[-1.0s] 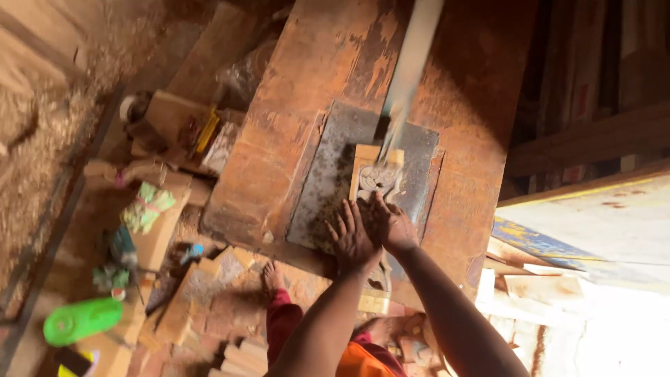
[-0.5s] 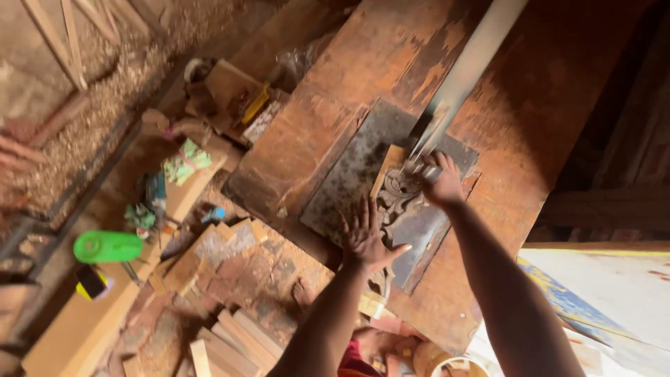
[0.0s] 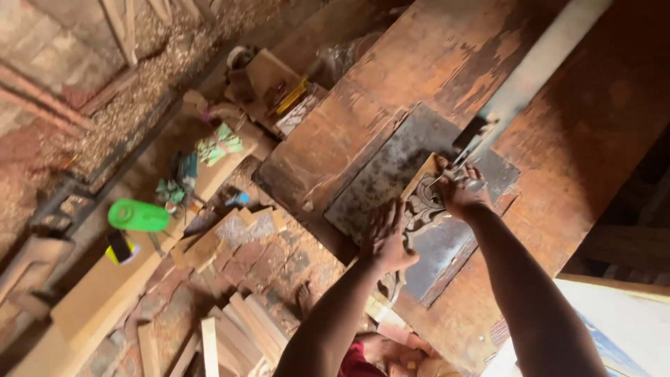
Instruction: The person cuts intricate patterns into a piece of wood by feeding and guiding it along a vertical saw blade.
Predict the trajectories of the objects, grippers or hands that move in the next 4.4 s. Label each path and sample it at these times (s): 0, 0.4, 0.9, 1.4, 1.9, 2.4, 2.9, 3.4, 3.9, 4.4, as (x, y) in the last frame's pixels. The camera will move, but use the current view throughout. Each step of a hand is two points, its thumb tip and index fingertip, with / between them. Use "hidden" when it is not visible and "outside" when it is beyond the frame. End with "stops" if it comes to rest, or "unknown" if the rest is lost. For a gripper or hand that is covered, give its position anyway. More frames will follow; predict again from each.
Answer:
wooden board with ornate pattern: (403, 222) (402, 222) (399, 218) (394, 211) (386, 207) (382, 201) (378, 191) (378, 187) (380, 185) (381, 182)
left hand: (415, 252)/(398, 196) (412, 250)/(397, 191) (402, 242)/(397, 186) (394, 233)/(396, 178) (380, 226)/(395, 178) (370, 221)/(397, 178) (366, 210)/(396, 172) (364, 204)/(399, 168) (363, 203)/(401, 168) (363, 197)/(402, 165)
right hand: (435, 185)/(439, 165) (441, 184)/(443, 177) (445, 182)/(449, 172) (443, 191)/(447, 188) (441, 191)/(451, 181) (439, 194)/(455, 182) (438, 193)/(458, 180) (439, 190)/(461, 180) (440, 188)/(461, 181) (442, 190)/(462, 188)

